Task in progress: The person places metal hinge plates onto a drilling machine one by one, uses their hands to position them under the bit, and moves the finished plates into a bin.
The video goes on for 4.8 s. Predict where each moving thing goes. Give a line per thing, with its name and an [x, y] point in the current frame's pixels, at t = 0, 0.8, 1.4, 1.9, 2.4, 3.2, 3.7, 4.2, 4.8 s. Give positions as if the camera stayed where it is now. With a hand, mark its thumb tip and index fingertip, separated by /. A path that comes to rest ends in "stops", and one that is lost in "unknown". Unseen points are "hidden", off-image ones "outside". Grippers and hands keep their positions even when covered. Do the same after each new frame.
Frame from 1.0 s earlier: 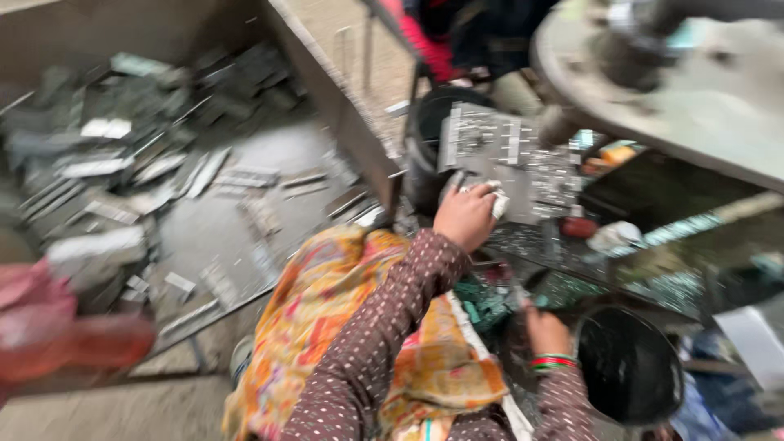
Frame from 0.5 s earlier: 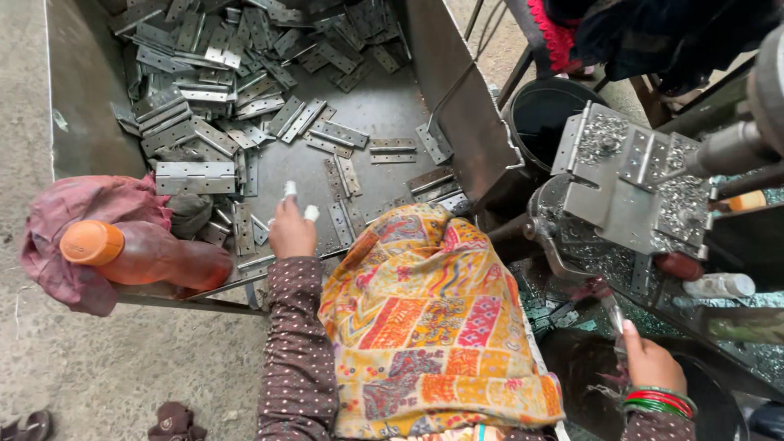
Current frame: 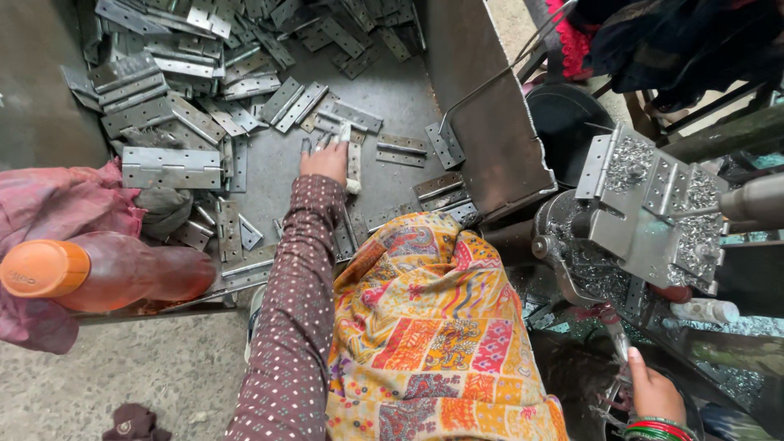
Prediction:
brownish metal hinge plate: [350, 162] [350, 175] [437, 204] [551, 242] [654, 258] [647, 226] [656, 203] [663, 197] [654, 186]
silver metal hinge plate: [665, 186] [665, 186] [665, 186] [665, 186] [665, 186] [666, 182] [674, 159] hidden hidden
metal drill press lever handle: [617, 339] [617, 339] [606, 337] [596, 329] [598, 327] [567, 335] [572, 331] [569, 334] [581, 334]
left hand: [338, 165]/[343, 146] [345, 146]/[343, 129] [342, 210]/[341, 209] [522, 235]/[515, 196] [618, 286]/[627, 260] [619, 255]/[620, 236] [626, 237]/[622, 223] [630, 232]/[622, 224] [623, 219]/[613, 216]
right hand: [634, 351]/[625, 373] [632, 348]/[620, 376] [622, 344]/[612, 365] [611, 340]/[602, 361] [612, 343]/[606, 365] [583, 348]/[576, 365] [583, 343]/[577, 363] [579, 349]/[571, 368] [593, 347]/[587, 366]

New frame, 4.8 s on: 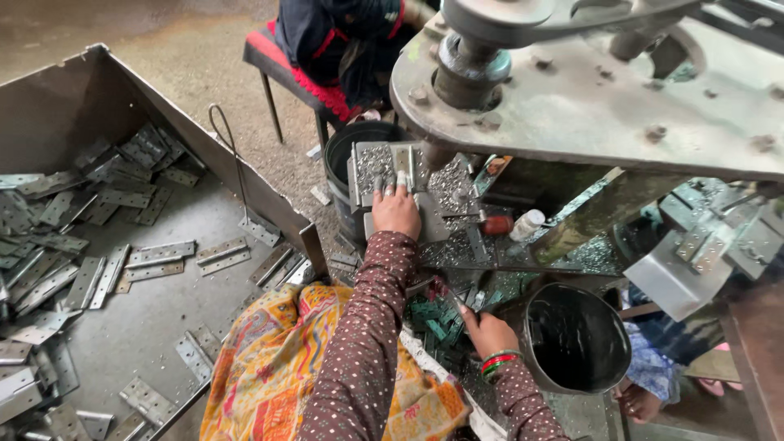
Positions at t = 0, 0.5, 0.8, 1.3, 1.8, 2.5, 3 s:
brownish metal hinge plate: [405, 168] [409, 162] [410, 175] [422, 220] [400, 211] [412, 194] [411, 194]
left hand: [410, 201]/[408, 200] [413, 194]/[411, 196] [414, 213]/[413, 216] [419, 243]/[418, 227] [400, 238]/[387, 210] [420, 226]/[414, 215] [420, 230]/[414, 217]

